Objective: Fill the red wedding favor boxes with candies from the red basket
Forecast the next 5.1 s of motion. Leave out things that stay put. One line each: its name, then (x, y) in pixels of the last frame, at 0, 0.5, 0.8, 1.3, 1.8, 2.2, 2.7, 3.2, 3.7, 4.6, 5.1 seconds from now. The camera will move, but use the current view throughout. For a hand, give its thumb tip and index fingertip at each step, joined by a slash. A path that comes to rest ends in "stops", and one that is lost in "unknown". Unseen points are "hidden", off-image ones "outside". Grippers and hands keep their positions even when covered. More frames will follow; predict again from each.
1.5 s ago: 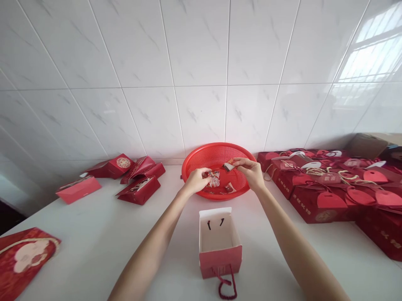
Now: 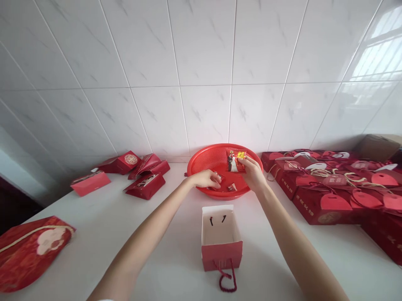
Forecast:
red snack packet with yellow print: (236, 161) (249, 151) (250, 151) (247, 154) (239, 163) (233, 169) (233, 171) (235, 170) (236, 169) (235, 174) (236, 174)
left hand: (220, 189)/(221, 185) (218, 195)/(226, 193) unknown
right hand: (236, 157)/(237, 159) (252, 149)/(250, 151) (253, 150)/(252, 152) (250, 151)/(249, 153) unknown

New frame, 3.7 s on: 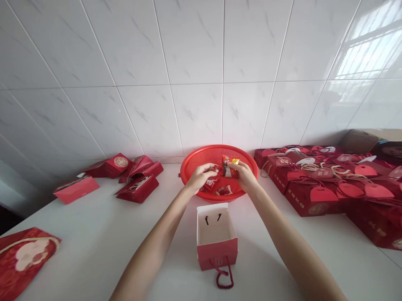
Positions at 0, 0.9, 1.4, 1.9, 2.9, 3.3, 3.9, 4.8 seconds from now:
red snack packet with yellow print: (231, 167) (229, 172) (230, 172) (229, 176) (227, 181) (227, 182) (228, 181) (230, 177)
left hand: (218, 173)/(220, 169) (224, 178)/(224, 170) (225, 178)/(227, 168) (220, 173)/(219, 164) (222, 170)/(220, 170) (222, 171)/(221, 171) (222, 170)/(221, 169) (219, 169)/(219, 167)
right hand: (226, 163)/(228, 163) (226, 161)/(229, 162) (228, 159)/(232, 162) (224, 163)/(228, 164) (220, 169)/(222, 171) (219, 170)/(222, 171) (221, 168)/(224, 169) (227, 162)/(229, 164)

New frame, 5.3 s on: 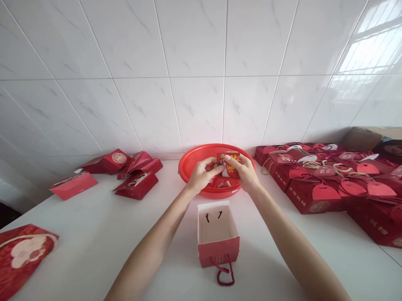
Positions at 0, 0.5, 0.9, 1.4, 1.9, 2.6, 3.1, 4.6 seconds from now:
red snack packet with yellow print: (230, 165) (226, 156) (224, 168) (225, 172) (223, 172) (228, 175) (231, 174) (226, 170)
left hand: (227, 167)/(224, 165) (217, 154)/(216, 157) (219, 158)/(221, 161) (220, 160)/(223, 163) (218, 160)/(219, 156) (221, 164)/(226, 161) (221, 162)/(229, 169) (219, 160)/(221, 166)
right hand: (225, 156)/(224, 157) (223, 168)/(217, 161) (231, 161)/(229, 158) (232, 159)/(234, 159) (228, 158)/(232, 161) (229, 158)/(232, 161) (230, 158)/(232, 163) (232, 158)/(236, 152)

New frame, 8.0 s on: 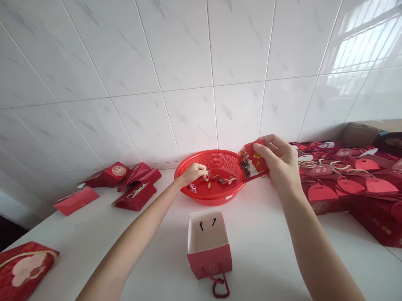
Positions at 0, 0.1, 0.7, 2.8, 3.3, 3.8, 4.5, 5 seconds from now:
red snack packet with yellow print: (253, 161) (253, 161) (253, 161) (259, 160) (264, 158) (276, 152) (264, 157) (261, 159)
small red and white wrapped candy: (230, 180) (230, 180) (230, 180) hidden (212, 185) hidden hidden (213, 180)
right hand: (253, 143)/(258, 149) (253, 144)/(258, 150) (253, 143)/(258, 149) (258, 141)/(262, 147) (265, 140)/(271, 145) (281, 135)/(285, 142) (266, 139)/(271, 144) (262, 142)/(266, 146)

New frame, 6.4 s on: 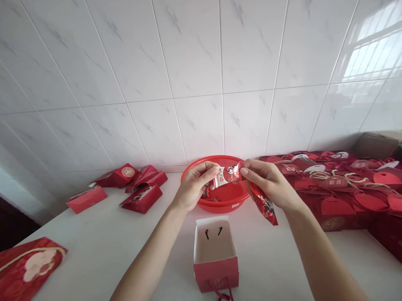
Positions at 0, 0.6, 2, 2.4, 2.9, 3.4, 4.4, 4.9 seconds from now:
red snack packet with yellow print: (264, 205) (259, 204) (252, 200) (252, 199) (252, 198) (250, 202) (252, 197) (247, 199)
left hand: (218, 168)/(219, 173) (217, 169)/(215, 176) (219, 170)/(217, 176) (219, 170)/(219, 175) (220, 171)/(218, 175) (219, 172)/(219, 174) (209, 174)/(208, 165) (220, 173)/(219, 178)
right hand: (241, 169)/(247, 182) (234, 172)/(240, 182) (234, 171)/(236, 179) (233, 171)/(236, 179) (233, 172)/(236, 179) (231, 173)/(232, 180) (236, 168)/(239, 175) (232, 168)/(235, 176)

